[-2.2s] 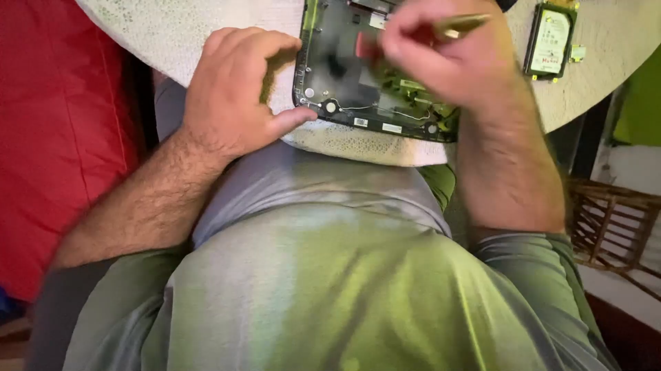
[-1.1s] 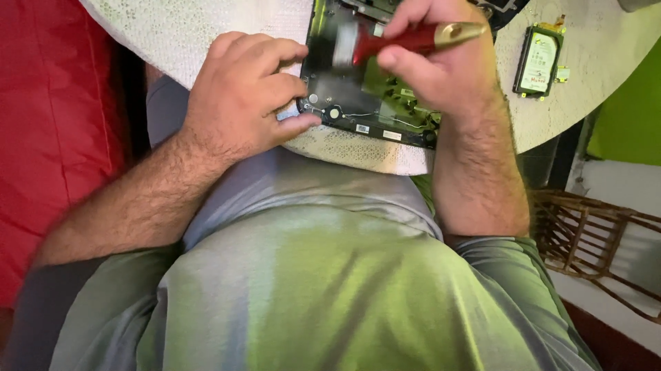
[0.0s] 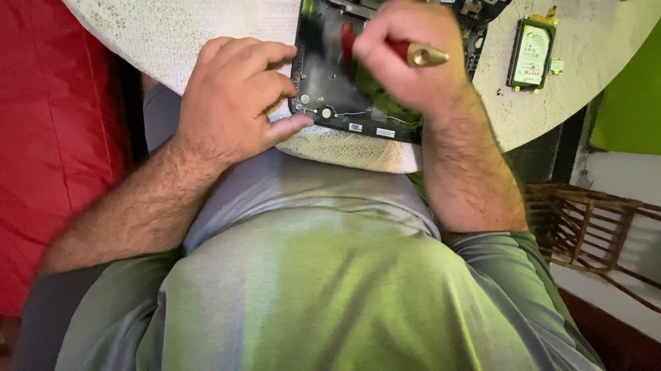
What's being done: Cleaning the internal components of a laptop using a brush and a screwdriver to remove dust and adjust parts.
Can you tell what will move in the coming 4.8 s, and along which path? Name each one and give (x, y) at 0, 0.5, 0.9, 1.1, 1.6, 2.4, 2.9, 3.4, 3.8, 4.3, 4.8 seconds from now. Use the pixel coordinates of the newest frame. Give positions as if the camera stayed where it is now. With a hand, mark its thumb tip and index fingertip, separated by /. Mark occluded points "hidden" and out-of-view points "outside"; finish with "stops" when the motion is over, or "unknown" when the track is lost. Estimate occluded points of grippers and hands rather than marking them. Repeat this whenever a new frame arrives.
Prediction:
red-handled paintbrush: (372, 45) (369, 86) (374, 62) (376, 86) (377, 41) (408, 28) (432, 53) (434, 53) (440, 54) (493, 37) (476, 13)
left hand: (311, 127)/(288, 94) (312, 126)/(282, 98) (313, 127)/(282, 99) (313, 125)/(284, 96) (316, 123)/(288, 95) (314, 124)/(291, 94) (312, 125)/(290, 94) (309, 124)/(290, 91) (310, 124)/(290, 91) (313, 125)/(299, 85) (353, 99)/(356, 30)
right hand: (359, 43)/(364, 54) (351, 83)/(355, 81) (365, 63)/(364, 73) (369, 86)/(363, 87) (372, 64)/(365, 64) (402, 52)/(391, 53) (442, 56)/(431, 61) (445, 59)/(432, 58) (448, 52)/(439, 55) (496, 32)/(482, 33) (472, 50)/(456, 23)

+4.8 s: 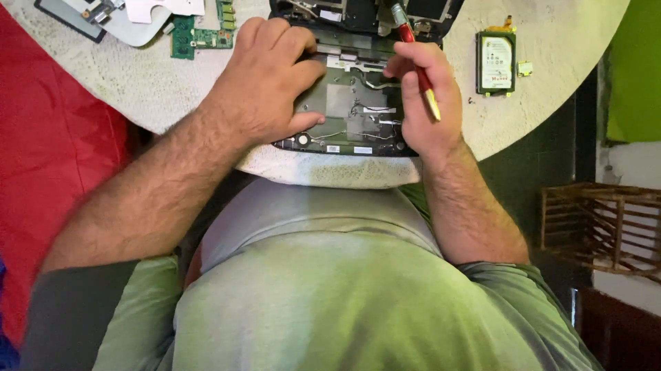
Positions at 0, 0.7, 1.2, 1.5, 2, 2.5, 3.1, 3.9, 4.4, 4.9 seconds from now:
red-handled paintbrush: (408, 41) (399, 54) (399, 58) (402, 56) (414, 57) (398, 87) (364, 95) (489, 67) (418, 86) (402, 86)
left hand: (323, 127)/(315, 69) (321, 121)/(313, 72) (321, 120)/(316, 69) (321, 120)/(317, 69) (321, 121)/(327, 64) (321, 120)/(322, 67) (319, 122)/(318, 67) (318, 112)/(313, 72) (314, 111)/(310, 75) (312, 109)/(308, 76)
right hand: (410, 72)/(395, 51) (410, 74)/(393, 56) (410, 74)/(393, 63) (411, 72)/(395, 60) (425, 78)/(413, 68) (398, 93)/(396, 91) (364, 99)/(364, 96) (503, 68)/(503, 69) (419, 98)/(412, 98) (401, 105)/(396, 99)

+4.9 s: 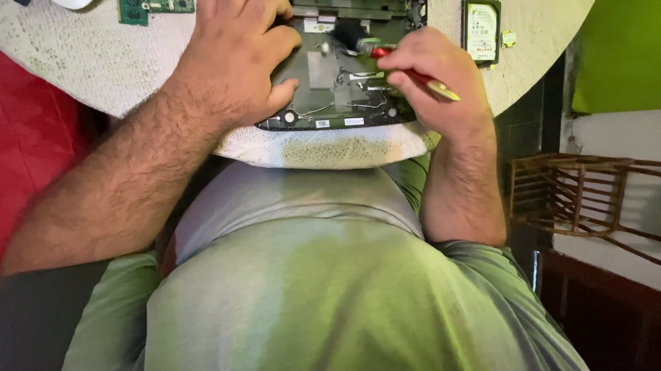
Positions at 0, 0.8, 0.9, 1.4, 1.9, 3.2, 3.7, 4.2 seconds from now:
red-handled paintbrush: (390, 58) (446, 58) (460, 44) (501, 45) (548, 66) (442, 65) (427, 110) (286, 135)
left hand: (292, 85)/(285, 47) (288, 78)/(284, 48) (288, 79)/(283, 48) (286, 78)/(286, 45) (246, 19)/outside (246, 132)/(239, 123) (245, 133)/(236, 124) (239, 130)/(221, 115)
right hand: (390, 78)/(384, 72) (451, 46)/(441, 46) (469, 43)/(456, 42) (528, 34)/(505, 47) (560, 91)/(568, 79) (450, 56)/(445, 57) (425, 103)/(415, 111) (290, 152)/(279, 148)

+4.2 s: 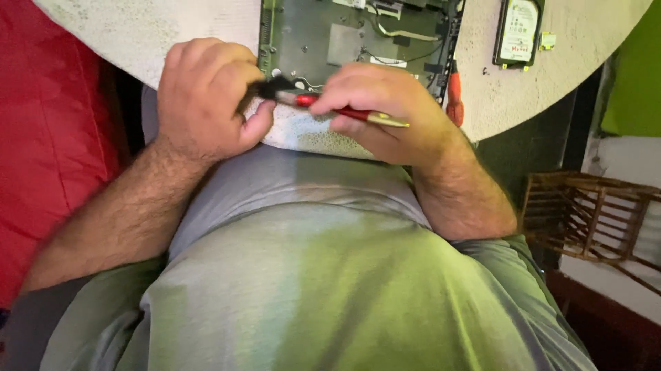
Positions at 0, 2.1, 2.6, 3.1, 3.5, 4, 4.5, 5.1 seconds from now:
red-handled paintbrush: (322, 103) outside outside outside (517, 13) (574, 185) (542, 147) (587, 109)
left hand: (270, 96)/(254, 78) (295, 119)/(255, 95) (292, 121)/(252, 101) (293, 122)/(252, 102) (292, 118)/(259, 92) (261, 143)/(257, 111) (248, 141)/(233, 129) (289, 68)/(277, 59)
right hand: (324, 121)/(313, 116) outside unknown

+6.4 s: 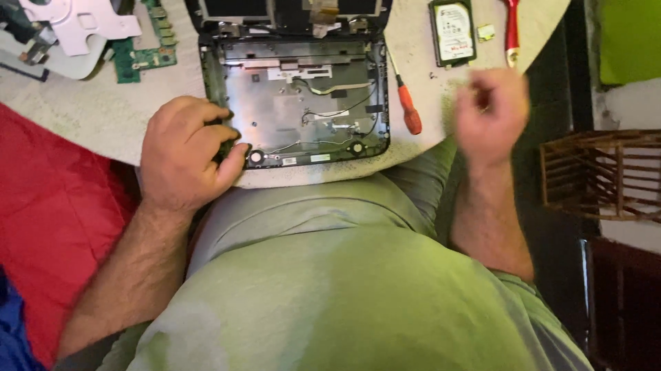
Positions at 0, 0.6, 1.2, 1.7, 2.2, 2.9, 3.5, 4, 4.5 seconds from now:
orange-handled screwdriver: (401, 83) (441, 67) (422, 82) (395, 103) (410, 96) (386, 100) stops
black cooling fan with metal heatsink plate: (85, 19) (85, 19) (85, 19) (85, 19) outside (197, 24) (358, 103) (368, 112) (365, 121)
left hand: (244, 138)/(234, 134) (242, 138)/(230, 135) (241, 144)/(225, 139) (134, 85)/(102, 67) outside/(19, 1) outside (355, 72)/(373, 58) (364, 108)/(373, 83) (362, 120)/(360, 115)
right hand: (464, 85)/(466, 83) (455, 99)/(449, 95) (412, 116)/(411, 121) (377, 141)/(383, 126) (383, 138)/(392, 117) (387, 123)/(395, 96) (396, 98)/(398, 65) (412, 70)/(418, 46) (407, 75)/(410, 53)

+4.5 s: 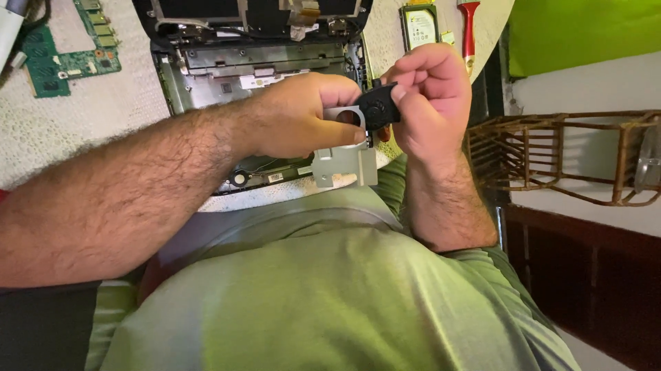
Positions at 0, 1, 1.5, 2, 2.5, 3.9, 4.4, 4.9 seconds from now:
red-handled paintbrush: (469, 12) (469, 12) (467, 15) (536, 37) (474, 103) (430, 190) (441, 158) (486, 117)
black cooling fan with metal heatsink plate: (356, 134) (352, 132) (342, 115) (342, 113) (335, 120) (341, 118) (346, 115) (350, 113)
left hand: (359, 135)/(355, 130) (352, 124)/(336, 126) (349, 103)/(320, 104) (352, 97)/(321, 101) (343, 99)/(314, 102) (345, 94)/(319, 96) (363, 104)/(336, 106) (349, 96)/(323, 95)
right hand: (398, 88)/(405, 68) (438, 80)/(455, 58) (465, 51)/(482, 21) (487, 128)/(524, 74) (490, 124)/(477, 128) (455, 190)/(445, 195) (466, 161)/(458, 163) (492, 138)/(487, 138)

